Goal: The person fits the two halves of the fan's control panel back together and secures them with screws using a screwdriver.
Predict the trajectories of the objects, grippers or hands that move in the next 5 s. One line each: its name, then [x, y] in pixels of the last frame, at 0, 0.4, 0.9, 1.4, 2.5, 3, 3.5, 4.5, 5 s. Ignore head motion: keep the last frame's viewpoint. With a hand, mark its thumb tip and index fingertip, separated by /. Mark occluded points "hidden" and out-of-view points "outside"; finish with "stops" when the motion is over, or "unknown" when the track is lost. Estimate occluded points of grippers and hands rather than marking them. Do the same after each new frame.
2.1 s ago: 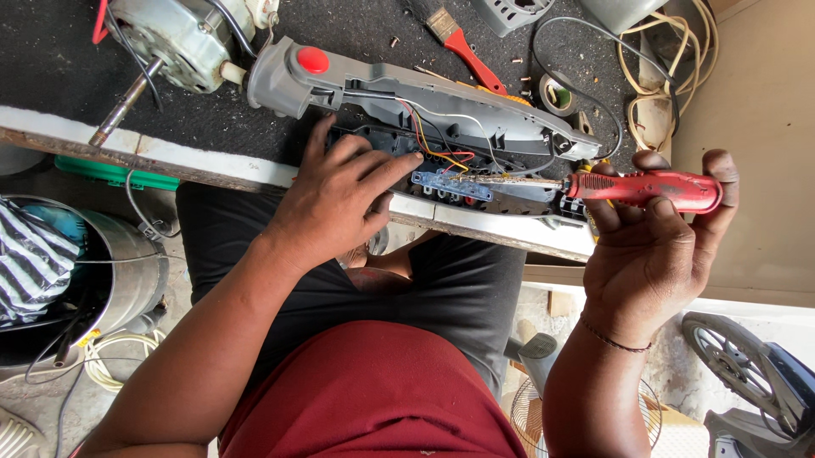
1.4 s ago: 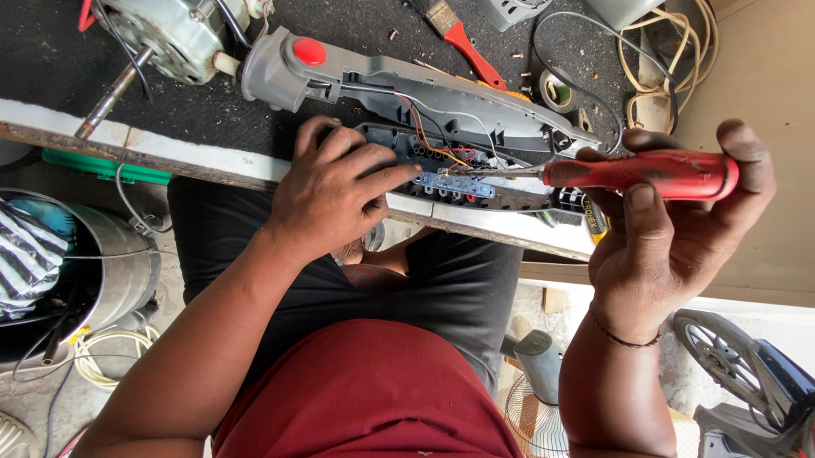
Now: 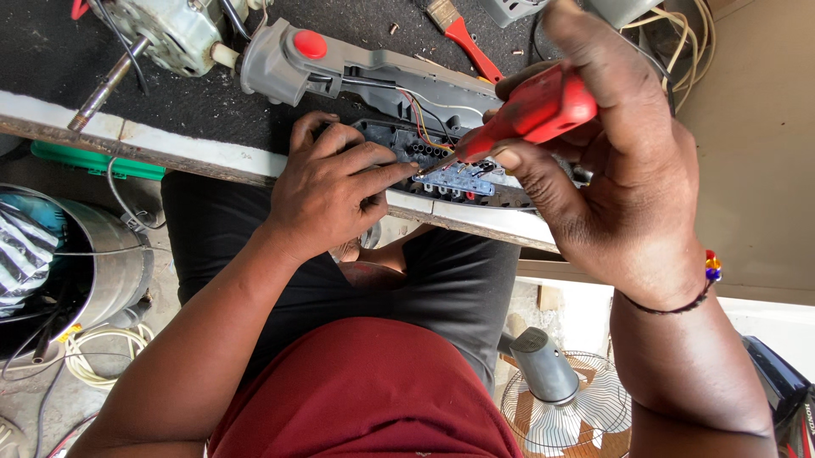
right hand: [501, 146]/[565, 26] [493, 122]/[537, 12] [509, 129]/[558, 0] [516, 126]/[558, 2] [497, 112]/[534, 50] [519, 133]/[537, 27] [503, 133]/[566, 43] [497, 140]/[552, 41] [499, 158]/[520, 25]

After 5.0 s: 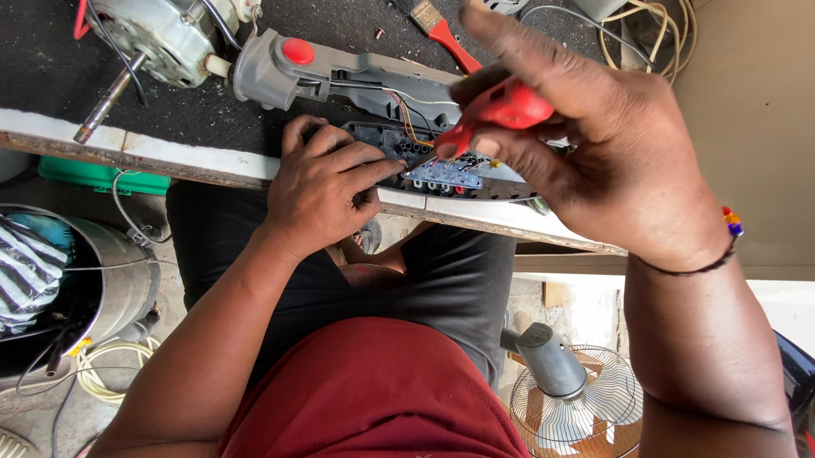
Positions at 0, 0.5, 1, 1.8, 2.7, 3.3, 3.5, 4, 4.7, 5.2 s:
red-handled screwdriver: [486, 116] [489, 112] [487, 114] [489, 103] [487, 112] [476, 108] [475, 103] [526, 87] outside [388, 6]
right hand: [472, 143]/[478, 17] [470, 134]/[486, 41] [465, 136]/[477, 49] [480, 119]/outside [460, 135]/[480, 62] [447, 111]/[481, 40] [439, 120]/[479, 16] [517, 98]/[543, 43] outside [380, 35]/[408, 26]

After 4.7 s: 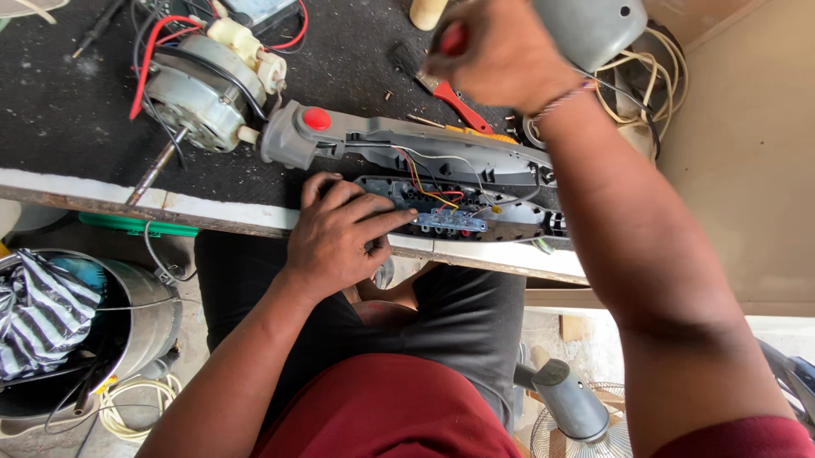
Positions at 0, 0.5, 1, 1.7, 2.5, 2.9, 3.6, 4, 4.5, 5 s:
red-handled screwdriver: [453, 39] [395, 72] [562, 130] [524, 264] [559, 251] [521, 237] [512, 245] [510, 243] [506, 243] [511, 236]
left hand: [384, 229]/[414, 213] [381, 227]/[411, 211] [384, 228]/[412, 208] [458, 232]/[485, 219] [462, 238]/[485, 215] stops
right hand: [435, 61]/[458, 61] [389, 96]/[414, 88] [519, 144]/[513, 135] [494, 264]/[496, 231] [517, 244]/[520, 231] [494, 228]/[494, 214] [488, 231]/[486, 225] [487, 231]/[487, 228] [482, 233]/[487, 227] [486, 233]/[488, 221]

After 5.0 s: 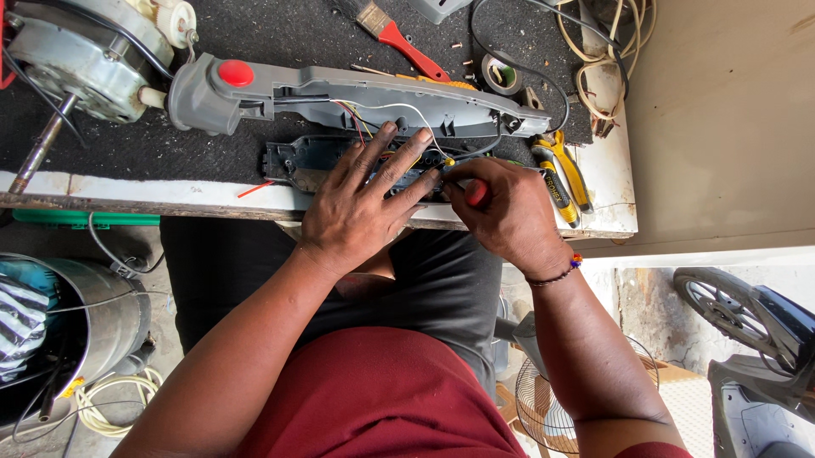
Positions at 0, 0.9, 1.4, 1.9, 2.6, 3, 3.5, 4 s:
red-handled screwdriver: [474, 192] [474, 192] [637, 152] [549, 132] [531, 129] [520, 111] [527, 111] [528, 110]
right hand: [447, 191]/[448, 178] [444, 189]/[447, 176] [811, 89]/[707, 103] [681, 44]/[588, 80] [635, 30]/[561, 67] [585, 37]/[560, 47] [536, 89]/[566, 16] [526, 102]/[565, 19]

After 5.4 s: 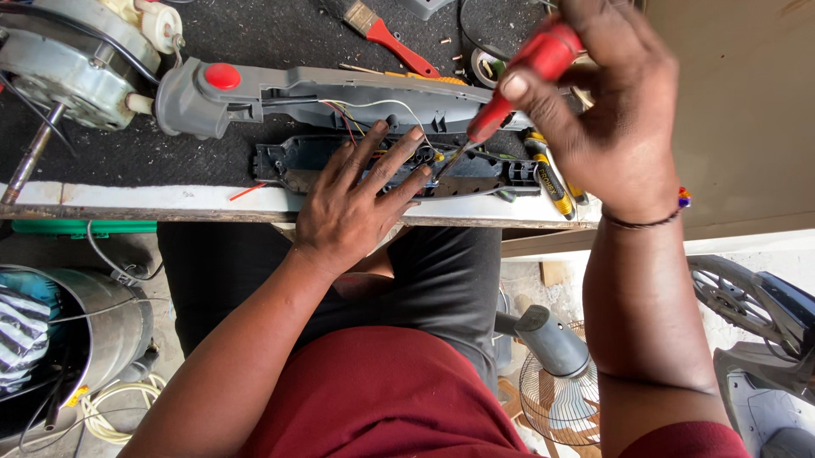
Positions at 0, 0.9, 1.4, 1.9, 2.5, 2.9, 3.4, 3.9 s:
red-handled screwdriver: [506, 99] [505, 103] [510, 98] [509, 103] [506, 116] [495, 121] [588, 7] [535, 56]
left hand: [409, 187]/[429, 169] [408, 188]/[428, 169] [406, 190]/[428, 169] [408, 191]/[428, 169] [408, 190]/[430, 169] [407, 192]/[430, 168] [412, 192]/[431, 168] [410, 192]/[410, 178]
right hand: [506, 84]/[537, 8] [500, 90]/[542, 7] [493, 80]/[541, 8] [490, 90]/outside [505, 128]/[523, 57] [485, 138]/[494, 70] outside [557, 54]/[566, 49]

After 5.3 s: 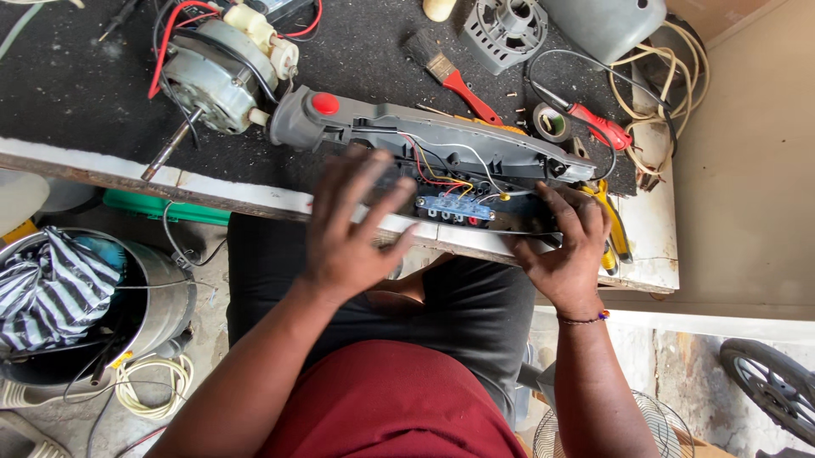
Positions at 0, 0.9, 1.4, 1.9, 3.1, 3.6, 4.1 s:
dark control panel half with blue switch block: [452, 204] [457, 177] [469, 187] [471, 194] [468, 192] [464, 205] [468, 205]
left hand: [412, 220]/[413, 182] [364, 169]/[354, 145] [368, 177]/[360, 163] [369, 185]/[359, 181] [365, 182]/[357, 167] [434, 228]/[460, 160] [432, 219]/[443, 179]
right hand: [509, 237]/[540, 185] [532, 204]/[554, 187] [509, 220]/[553, 170] [475, 170]/[474, 155] [469, 220]/[465, 156] [466, 227]/[462, 177] [493, 229]/[505, 160]

